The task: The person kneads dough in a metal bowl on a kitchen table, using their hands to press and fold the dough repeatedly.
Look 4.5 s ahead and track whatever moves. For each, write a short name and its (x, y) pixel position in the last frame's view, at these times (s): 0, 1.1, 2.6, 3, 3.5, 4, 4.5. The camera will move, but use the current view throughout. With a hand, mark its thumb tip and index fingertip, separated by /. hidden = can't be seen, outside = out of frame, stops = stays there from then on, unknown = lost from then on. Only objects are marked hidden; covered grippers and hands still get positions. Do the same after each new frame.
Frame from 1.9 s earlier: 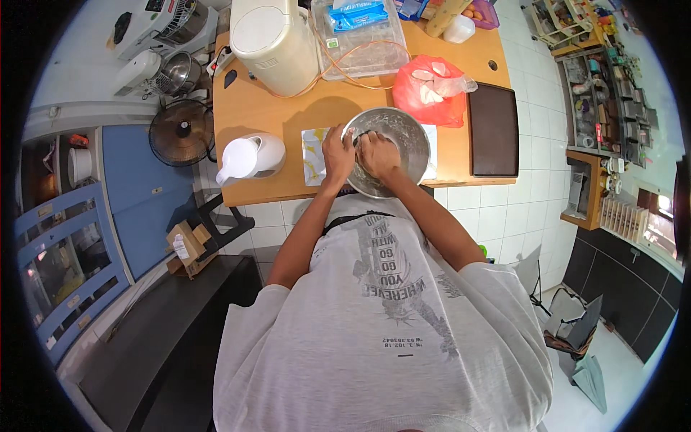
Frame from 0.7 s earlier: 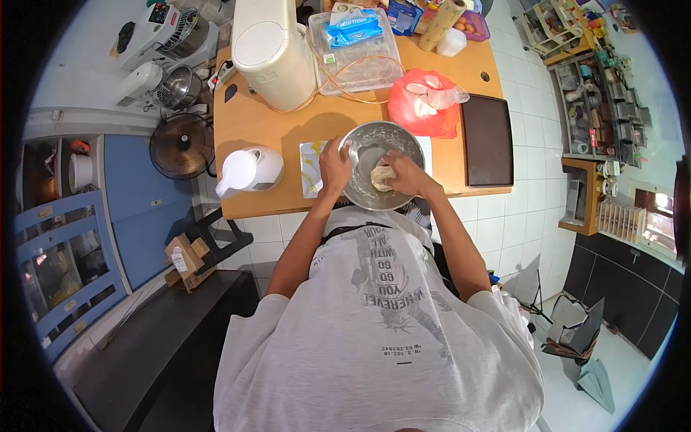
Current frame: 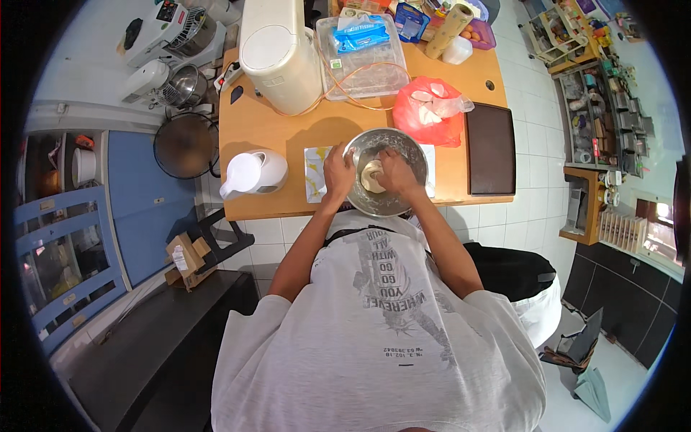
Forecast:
right hand: (378, 175)/(381, 157) (360, 169)/(364, 163) (386, 154)/(388, 147) (367, 177)/(373, 174) (356, 162)/(363, 166) (392, 184)/(396, 175) (385, 193)/(391, 174)

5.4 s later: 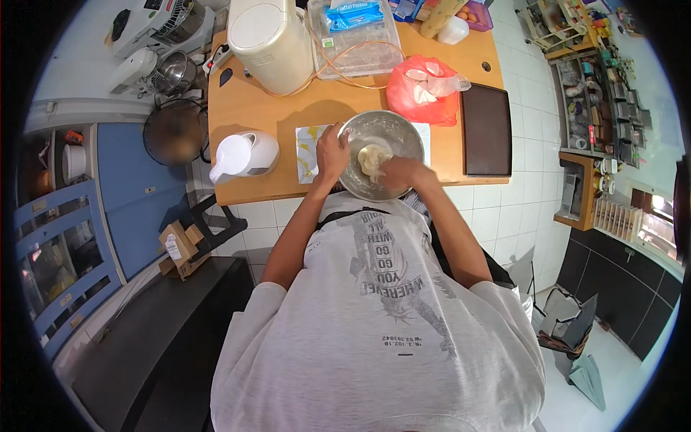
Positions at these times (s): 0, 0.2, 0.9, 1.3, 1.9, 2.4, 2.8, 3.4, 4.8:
left hand: (347, 132)/(343, 124) (346, 133)/(343, 125) (345, 131)/(343, 125) (343, 131)/(340, 125) (349, 123)/(344, 115) (352, 129)/(354, 114) (359, 125)/(359, 111) (363, 123)/(364, 109) (348, 137)/(348, 124)
right hand: (379, 176)/(386, 173) (377, 177)/(382, 167) (360, 168)/(366, 140) (360, 167)/(368, 141) (357, 165)/(370, 153) (366, 175)/(370, 156) (366, 173)/(365, 151) (370, 175)/(374, 155) (357, 184)/(365, 159)

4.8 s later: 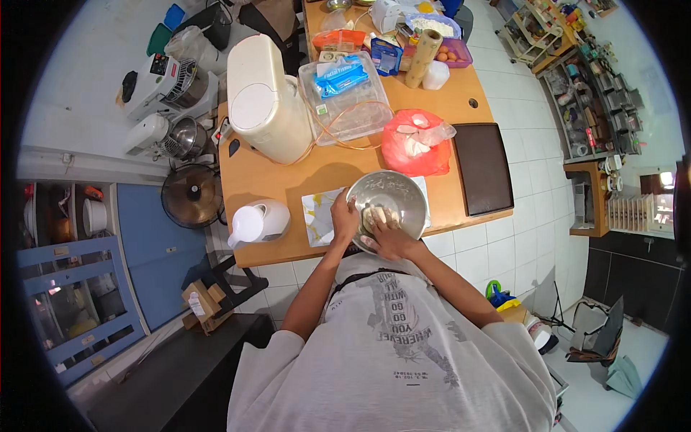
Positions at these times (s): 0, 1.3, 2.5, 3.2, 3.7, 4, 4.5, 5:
lump of pale dough: (375, 219) (385, 204) (375, 219) (380, 225) (364, 215) (366, 216) (368, 219) (381, 215)
right hand: (364, 241)/(370, 217) (387, 213)/(380, 190) (357, 200)/(365, 199) (377, 209)/(382, 209) (355, 208)/(362, 208) (353, 204)/(360, 203) (363, 218)/(364, 205) (388, 222)/(386, 196)

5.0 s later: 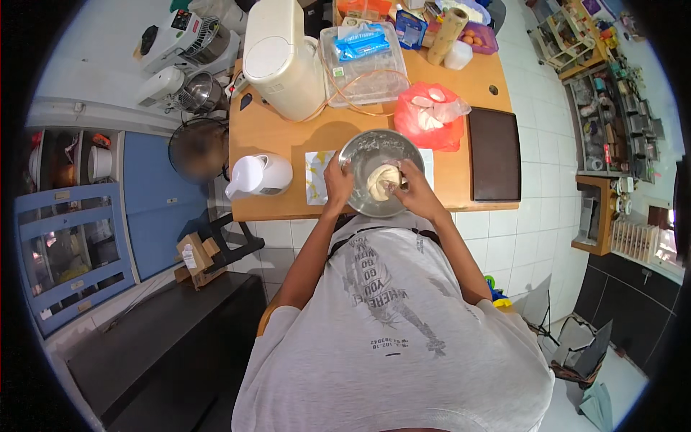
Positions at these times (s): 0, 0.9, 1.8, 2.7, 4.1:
lump of pale dough: (383, 181) (369, 182) (383, 185) (376, 179) (372, 187)
right hand: (390, 190)/(391, 162) (359, 171)/(366, 174) (382, 193)/(384, 182) (372, 188)/(372, 170) (371, 186)/(376, 164)

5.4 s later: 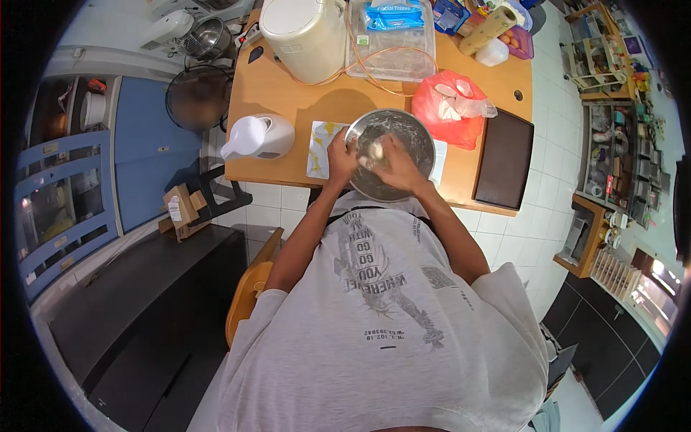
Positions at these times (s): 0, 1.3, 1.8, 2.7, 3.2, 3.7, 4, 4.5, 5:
lump of pale dough: (377, 152) (375, 155) (372, 158) (374, 164) (378, 171) (368, 174) (369, 165) (387, 168) (365, 159)
right hand: (368, 160)/(376, 149) (371, 159)/(373, 146) (357, 149)/(363, 142) (355, 145)/(368, 149) (379, 163)/(382, 151) (355, 156)/(363, 152) (350, 142)/(361, 143) (383, 158)/(391, 154) (351, 139)/(362, 145)

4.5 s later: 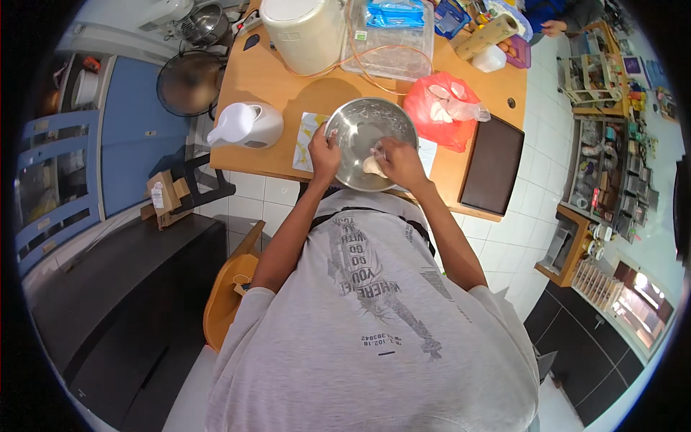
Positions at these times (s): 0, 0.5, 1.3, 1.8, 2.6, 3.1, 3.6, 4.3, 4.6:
lump of pale dough: (375, 165) (353, 155) (372, 164) (384, 167) (368, 157) (361, 157) (364, 161) (368, 161) (358, 148)
right hand: (372, 154)/(379, 151) (341, 134)/(351, 140) (371, 131)/(357, 145) (382, 169)/(379, 147) (364, 145)/(372, 140) (349, 148)/(357, 143) (347, 138)/(355, 139) (375, 166)/(379, 146) (362, 148)/(370, 129)

